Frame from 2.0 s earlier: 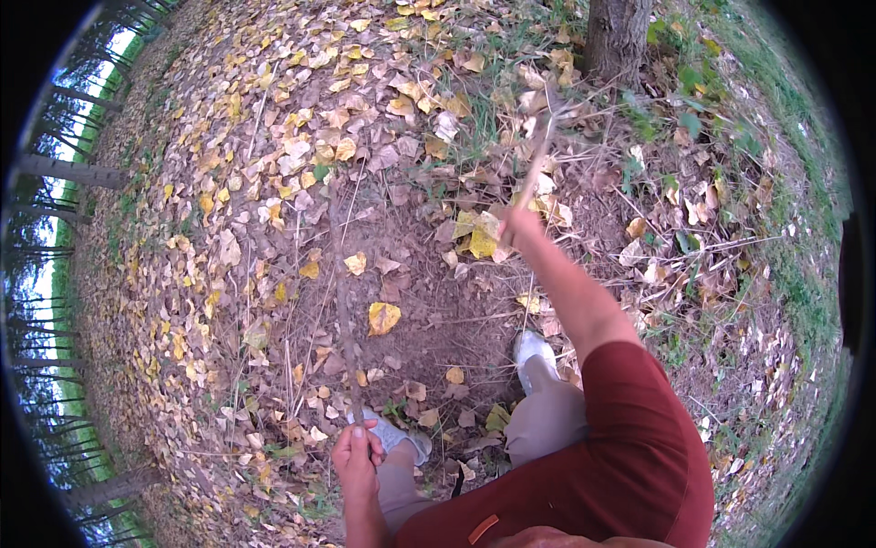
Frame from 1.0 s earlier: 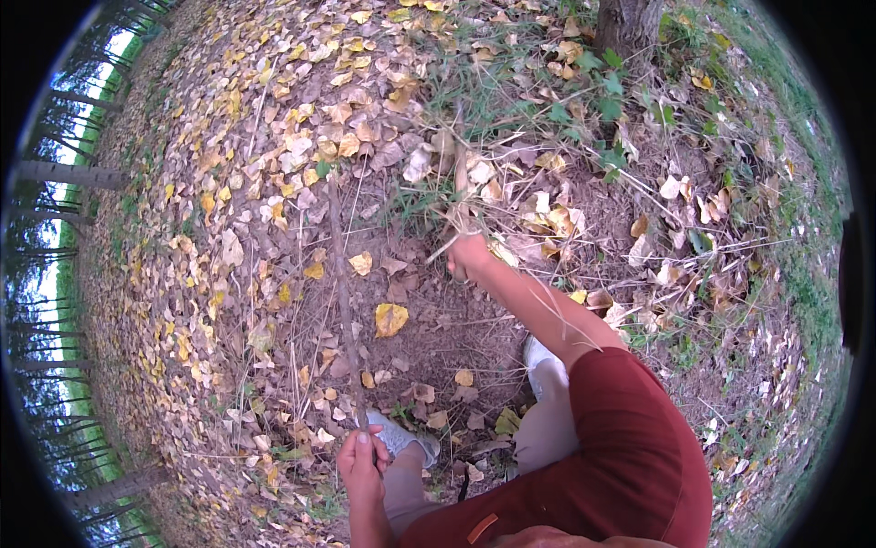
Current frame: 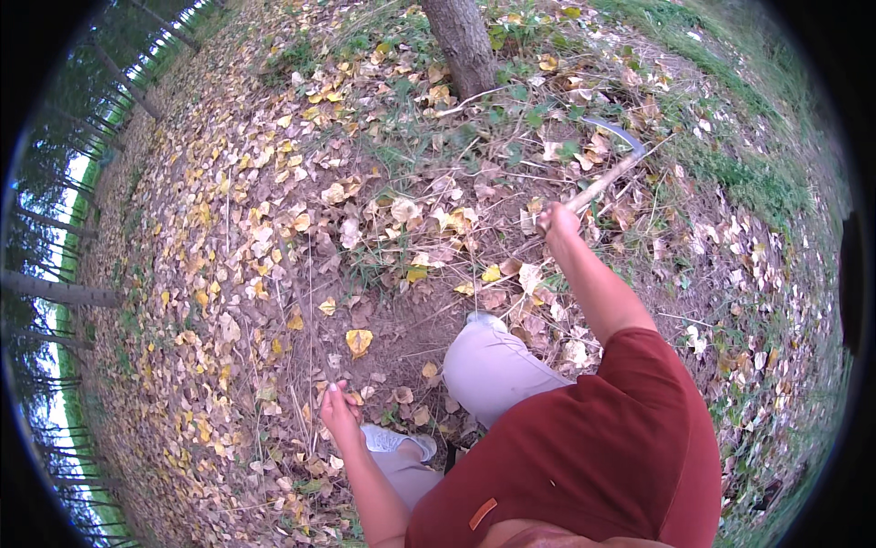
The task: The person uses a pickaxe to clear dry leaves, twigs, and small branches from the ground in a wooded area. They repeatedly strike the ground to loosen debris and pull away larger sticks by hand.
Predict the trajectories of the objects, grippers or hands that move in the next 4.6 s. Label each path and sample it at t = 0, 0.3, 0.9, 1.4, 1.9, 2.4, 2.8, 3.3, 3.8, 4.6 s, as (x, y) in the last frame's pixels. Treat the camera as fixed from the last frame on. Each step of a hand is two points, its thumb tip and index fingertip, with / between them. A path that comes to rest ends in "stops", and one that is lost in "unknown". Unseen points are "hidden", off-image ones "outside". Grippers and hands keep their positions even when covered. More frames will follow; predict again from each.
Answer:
wooden-handled sickle: (602, 182) (542, 183) (307, 336) (465, 211) (306, 332) (351, 223) (288, 309) (287, 304) (420, 238) (288, 335)
long thin wooden stick: (313, 312) (316, 303) (278, 343) (261, 339) (242, 342) (238, 343) (215, 377) (198, 386) (213, 365) (192, 413)
left hand: (332, 386)/(345, 385) (334, 379)/(346, 378) (315, 385)/(328, 383) (310, 390)/(323, 385) (297, 386)/(309, 380) (294, 385)/(308, 378) (272, 409)/(282, 398) (258, 409)/(266, 397) (267, 388)/(278, 377) (240, 423)/(247, 410)
right hand: (550, 205)/(552, 208) (505, 206)/(504, 209) (347, 386)/(352, 382) (423, 245)/(424, 248) (344, 362)/(349, 354) (376, 274)/(384, 270) (321, 349)/(327, 344) (316, 341)/(321, 339) (420, 298)/(426, 296) (341, 388)/(345, 376)

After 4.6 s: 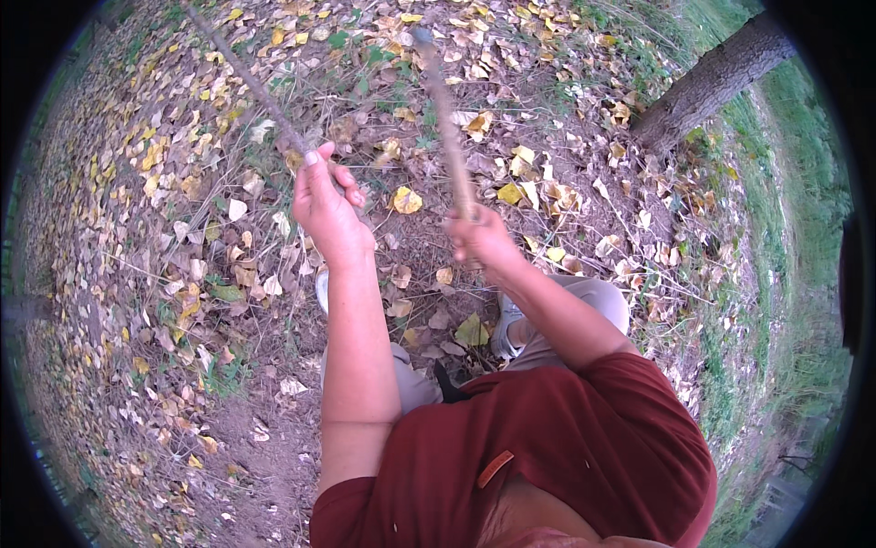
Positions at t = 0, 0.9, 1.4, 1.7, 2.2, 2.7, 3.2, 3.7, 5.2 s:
wooden-handled sickle: (448, 130) (416, 115) (385, 133) (201, 189) (443, 118) (354, 202) (405, 116) (257, 223) (508, 215)
long thin wooden stick: (253, 85) (345, 79) (369, 79) (306, 84) (350, 88) (407, 75) (384, 67) (375, 71) (336, 106)
left hand: (311, 155)/(333, 149) (384, 163)/(405, 161) (387, 210)/(408, 202) (348, 202)/(369, 189) (381, 195)/(403, 187) (433, 198)/(444, 186) (412, 199)/(425, 192) (400, 217)/(410, 200) (355, 156)/(374, 154)
right hand: (446, 226)/(454, 218) (456, 212)/(459, 208) (374, 195)/(378, 195) (243, 242)/(255, 241) (423, 191)/(426, 194) (380, 264)/(388, 267) (421, 196)/(433, 202) (290, 284)/(298, 279) (501, 275)/(505, 280)

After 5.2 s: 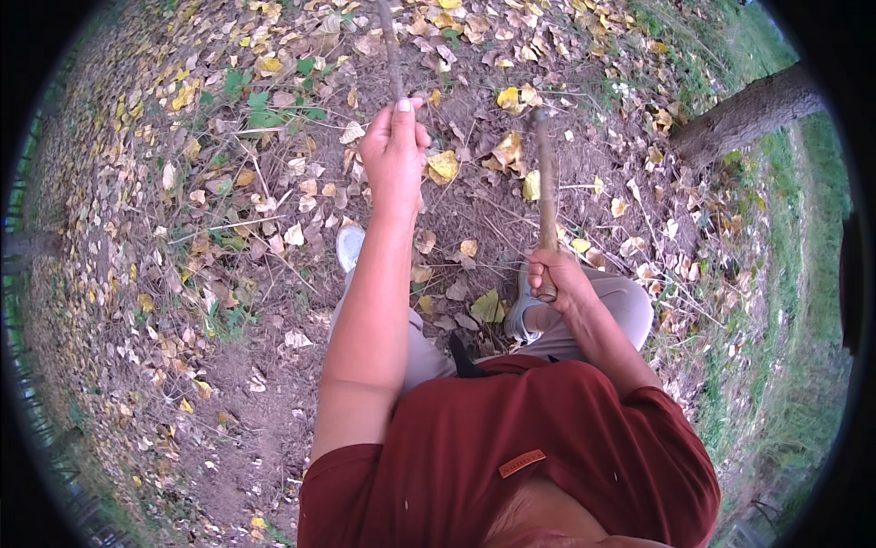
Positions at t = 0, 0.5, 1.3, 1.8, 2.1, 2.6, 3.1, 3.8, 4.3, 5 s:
wooden-handled sickle: (546, 192) (611, 123) (593, 119) (630, 169) (693, 118) (733, 283) (645, 371) (667, 305) (620, 355) (685, 322)
long thin wooden stick: (391, 52) (412, 140) (352, 161) (455, 141) (438, 141) (490, 132) (519, 143) (513, 155) stops
left hand: (405, 103)/(424, 106) (418, 199)/(418, 208) (318, 225)/(313, 227) (403, 187)/(396, 199) (390, 193)/(390, 205) (418, 186)/(403, 196) (449, 182)/(435, 192) (442, 191)/(430, 193) (445, 196)/(432, 201) (445, 194)/(434, 200)
right hand: (530, 250)/(534, 257) (588, 191)/(587, 190) (604, 189)/(605, 194) (598, 211)/(600, 219) (617, 246)/(612, 231) (722, 273)/(718, 280) (633, 373)/(628, 377) (667, 294)/(660, 299) (607, 374)/(607, 376) (676, 318)/(674, 320)

